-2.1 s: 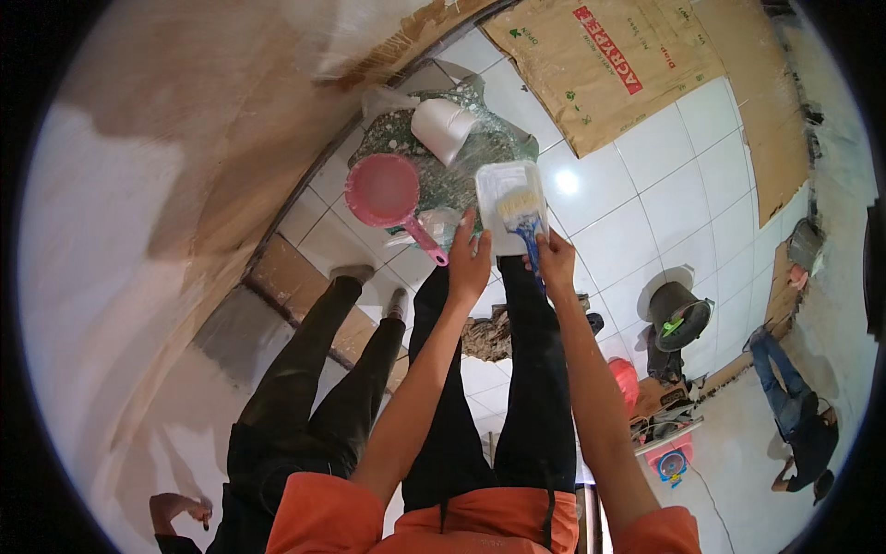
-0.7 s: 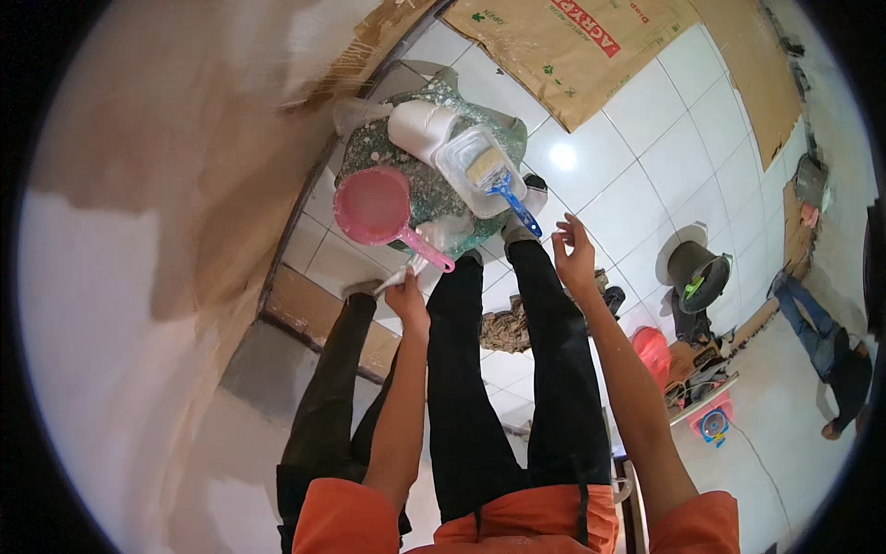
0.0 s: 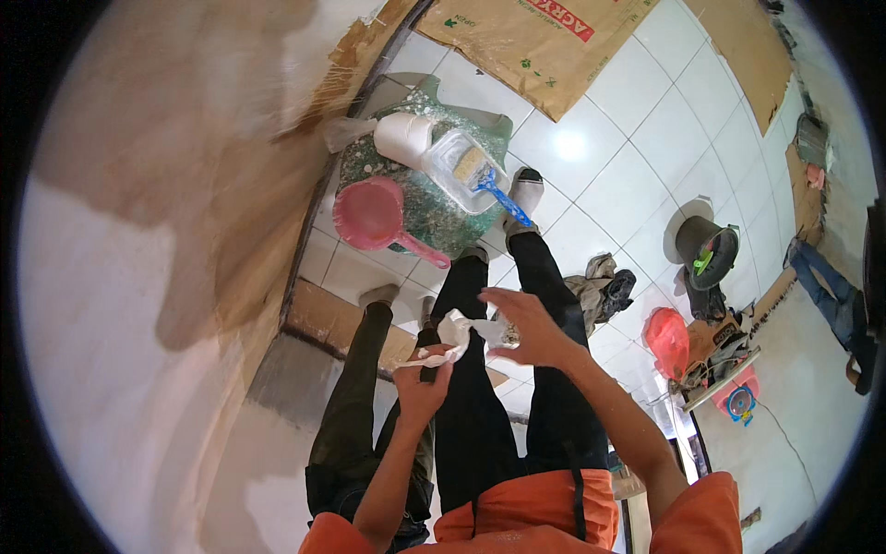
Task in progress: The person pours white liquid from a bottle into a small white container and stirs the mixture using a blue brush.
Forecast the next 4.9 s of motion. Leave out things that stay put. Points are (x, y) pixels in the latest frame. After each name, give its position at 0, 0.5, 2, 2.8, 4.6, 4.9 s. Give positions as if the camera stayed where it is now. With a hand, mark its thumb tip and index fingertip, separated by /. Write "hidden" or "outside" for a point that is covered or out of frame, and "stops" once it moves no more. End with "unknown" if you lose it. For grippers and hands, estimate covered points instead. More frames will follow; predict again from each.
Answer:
plastic bag of white paint: (458, 337) (467, 252) (480, 219) (482, 224) (473, 206) (475, 207)
left hand: (448, 357)/(448, 351) (480, 248)/(481, 243) (471, 198)/(483, 205) (464, 189)/(475, 193) (465, 180)/(473, 186) (469, 185)/(476, 193)
right hand: (494, 344)/(489, 298) (492, 293)/(499, 251) (483, 250)/(484, 237) (480, 239)/(473, 229) (478, 218)/(474, 231) (478, 226)/(479, 221)

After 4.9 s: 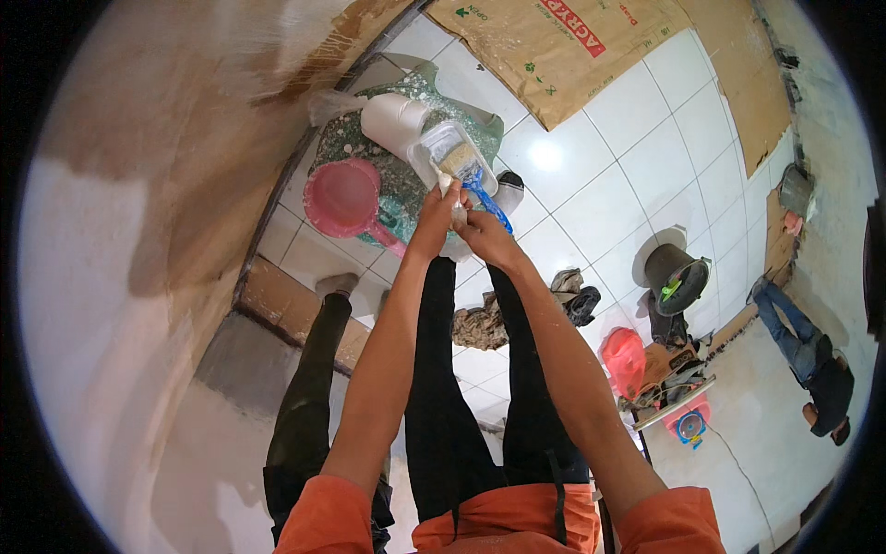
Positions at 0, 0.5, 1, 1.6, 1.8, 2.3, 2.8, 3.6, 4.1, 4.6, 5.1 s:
plastic bag of white paint: (457, 205) (457, 206) (465, 204) (461, 202) (458, 202) (453, 194) (445, 176) (450, 171) (455, 172) (452, 166) (455, 164)
left hand: (455, 181)/(461, 191) (462, 183)/(467, 187) (467, 190)/(478, 192) (463, 181)/(470, 188) (461, 180)/(467, 185) (457, 175)/(462, 176) (457, 182)/(466, 183) (464, 178)/(473, 179) (462, 174)/(472, 180) (457, 166)/(466, 169) (457, 167)/(466, 166)
right hand: (456, 226)/(457, 221) (454, 227)/(453, 217) (456, 216)/(455, 210) (451, 217)/(443, 221) (451, 211)/(441, 216) (446, 204)/(437, 211) (442, 193)/(446, 195) (451, 192)/(456, 190) (458, 182)/(458, 184) (451, 174)/(455, 177) (452, 174)/(460, 181)

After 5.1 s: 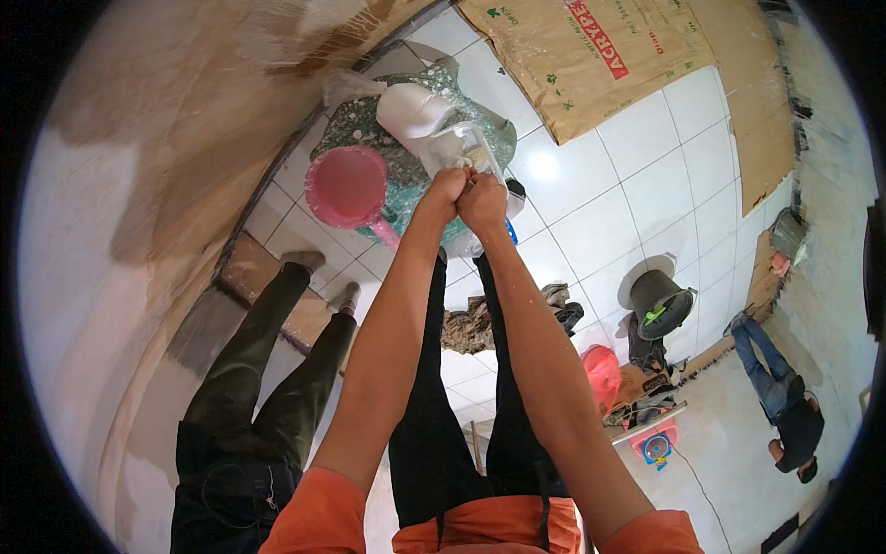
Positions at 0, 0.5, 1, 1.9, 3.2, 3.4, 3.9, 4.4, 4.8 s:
plastic bag of white paint: (467, 166) (475, 167) (472, 175) (467, 179) (465, 187) (466, 186) (465, 189) stops
right hand: (462, 176)/(469, 184) (466, 179)/(472, 184) (463, 189)/(471, 183) (471, 181)/(465, 194) (465, 195)/(469, 204) stops

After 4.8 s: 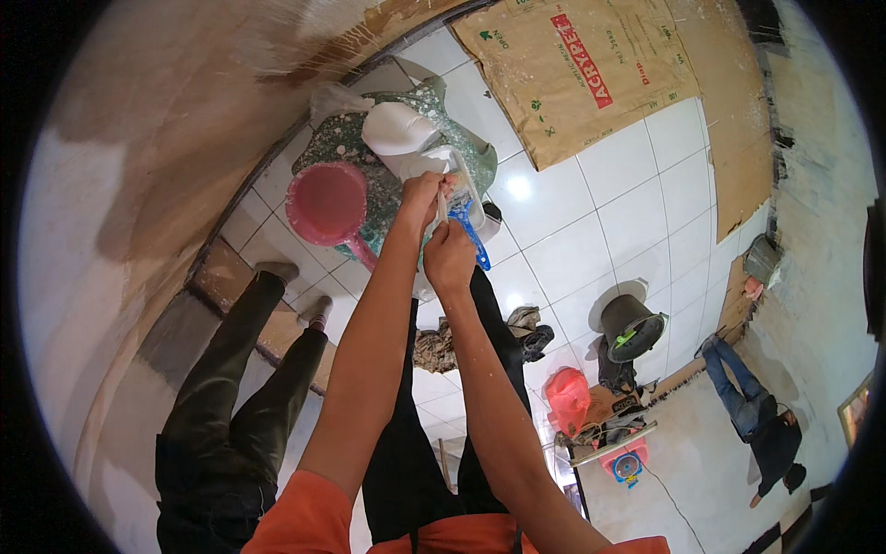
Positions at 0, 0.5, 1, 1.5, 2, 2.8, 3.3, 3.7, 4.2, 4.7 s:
plastic bag of white paint: (439, 213) (416, 285) (413, 257) (409, 290) (404, 262) (408, 237) stops
pink plastic water dipper: (327, 204) (327, 204) (327, 204) (327, 204) (327, 204) (327, 204) (327, 204) (328, 203) (376, 224) (520, 241)
left hand: (443, 177)/(451, 178) (445, 215)/(451, 221) (421, 260)/(437, 270) (418, 317)/(423, 308) (420, 320)/(411, 305) (363, 264)/(361, 260) (362, 258)/(361, 250) (349, 292)/(351, 283) (413, 274)/(419, 272) (432, 258)/(441, 265)
right hand: (442, 223)/(442, 232) (438, 237)/(436, 243) (425, 297)/(436, 269) (433, 294)/(430, 283) (411, 268)/(414, 253) (420, 258)/(422, 238) (368, 243)/(377, 234) (345, 239)/(362, 253) (385, 275)/(402, 287) (511, 299)/(514, 324)

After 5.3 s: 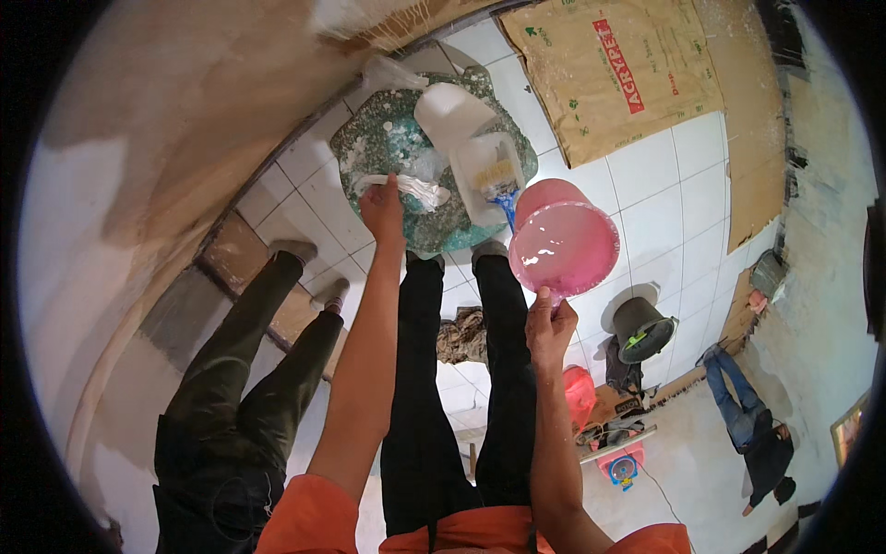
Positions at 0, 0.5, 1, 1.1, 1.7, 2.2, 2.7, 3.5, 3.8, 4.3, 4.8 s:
white rectangular plastic tray: (487, 177) (487, 177) (487, 177) (487, 177) (487, 177) (487, 177) (487, 177) (487, 177) (487, 177) (471, 142) (493, 186)
pink plastic water dipper: (563, 242) (576, 219) (565, 194) (563, 190) (555, 186) (555, 189) (558, 193) (559, 196) (564, 199) (510, 196) (379, 148)
left hand: (391, 177)/(389, 189) (463, 193)/(449, 186) (464, 190)/(458, 185) (464, 189)/(457, 184) (462, 188)/(455, 183) (464, 188)/(456, 182) (463, 187)/(455, 182) (460, 186)/(453, 181) (461, 187)/(455, 182) (463, 199)/(459, 187) (470, 218)/(467, 208)
right hand: (545, 289)/(538, 315) (560, 260)/(554, 280) (553, 235)/(549, 254) (551, 232)/(549, 250) (543, 226)/(544, 247) (544, 228)/(546, 246) (545, 232)/(547, 245) (547, 235)/(547, 248) (551, 239)/(550, 253) (509, 253)/(509, 269) (403, 184)/(421, 204)

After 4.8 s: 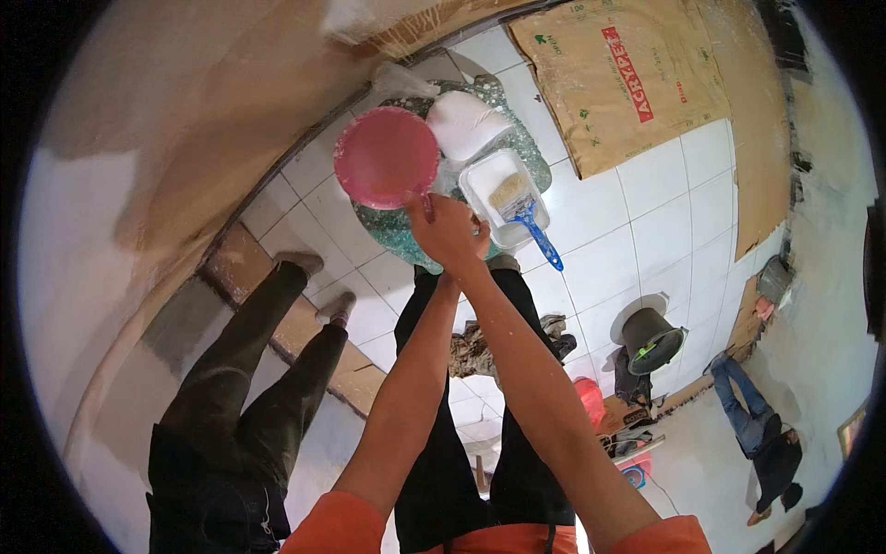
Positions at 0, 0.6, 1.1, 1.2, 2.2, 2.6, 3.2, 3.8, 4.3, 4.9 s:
white rectangular plastic tray: (504, 198) (504, 200) (516, 222) (522, 224) (733, 463) (779, 492) (837, 405) hidden hidden hidden
blue-handled paintbrush: (525, 215) (524, 217) (527, 242) (531, 245) (720, 490) (753, 513) (820, 430) (855, 382) hidden hidden
left hand: (479, 231)/(475, 220) (484, 229)/(480, 219) (487, 245)/(485, 239) (490, 245)/(488, 241) (669, 501)/(687, 469) outside/(738, 532) (841, 414)/(835, 399) unknown
right hand: (411, 196)/(429, 217) (410, 189)/(426, 203) (440, 201)/(460, 193) (455, 202)/(474, 191) (738, 488)/(751, 453) (762, 519)/(767, 500) (819, 439)/(821, 424) unknown

